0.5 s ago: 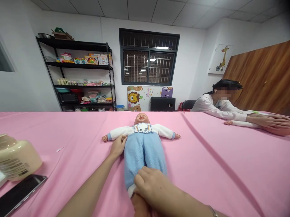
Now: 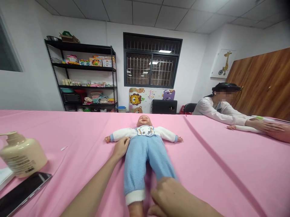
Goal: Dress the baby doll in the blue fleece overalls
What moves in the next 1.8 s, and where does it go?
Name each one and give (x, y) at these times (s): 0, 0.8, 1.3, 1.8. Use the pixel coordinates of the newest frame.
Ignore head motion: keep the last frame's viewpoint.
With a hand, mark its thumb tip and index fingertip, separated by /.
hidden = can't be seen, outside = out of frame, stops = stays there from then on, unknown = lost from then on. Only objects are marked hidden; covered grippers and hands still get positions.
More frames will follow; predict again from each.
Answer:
left hand: (129, 139)/(130, 142) (130, 137)/(129, 141) (137, 139)/(137, 131) (137, 140)/(130, 135)
right hand: (150, 209)/(160, 207) (162, 136)/(165, 142) (157, 139)/(156, 132) (156, 140)/(156, 136)

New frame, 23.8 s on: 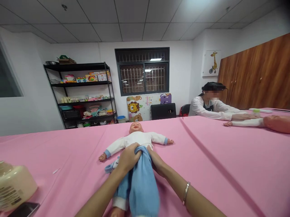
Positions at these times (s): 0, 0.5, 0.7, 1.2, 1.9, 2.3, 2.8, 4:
blue fleece overalls: (140, 180) (135, 179) (137, 180) (137, 176) (137, 176) (139, 173) (138, 173) (141, 176)
left hand: (139, 151)/(141, 152) (137, 151)/(138, 153) (142, 156)/(141, 156) (136, 156)/(141, 153) (138, 156)/(141, 151) (144, 164)/(144, 147) (138, 158)/(142, 157) (133, 154)/(135, 151)
right hand: (148, 145)/(140, 148) (144, 155)/(144, 153) (149, 154)/(149, 154) (147, 157)/(146, 149) (148, 160)/(144, 151) (150, 157)/(149, 155) (149, 159)/(149, 159) (142, 157)/(143, 156)

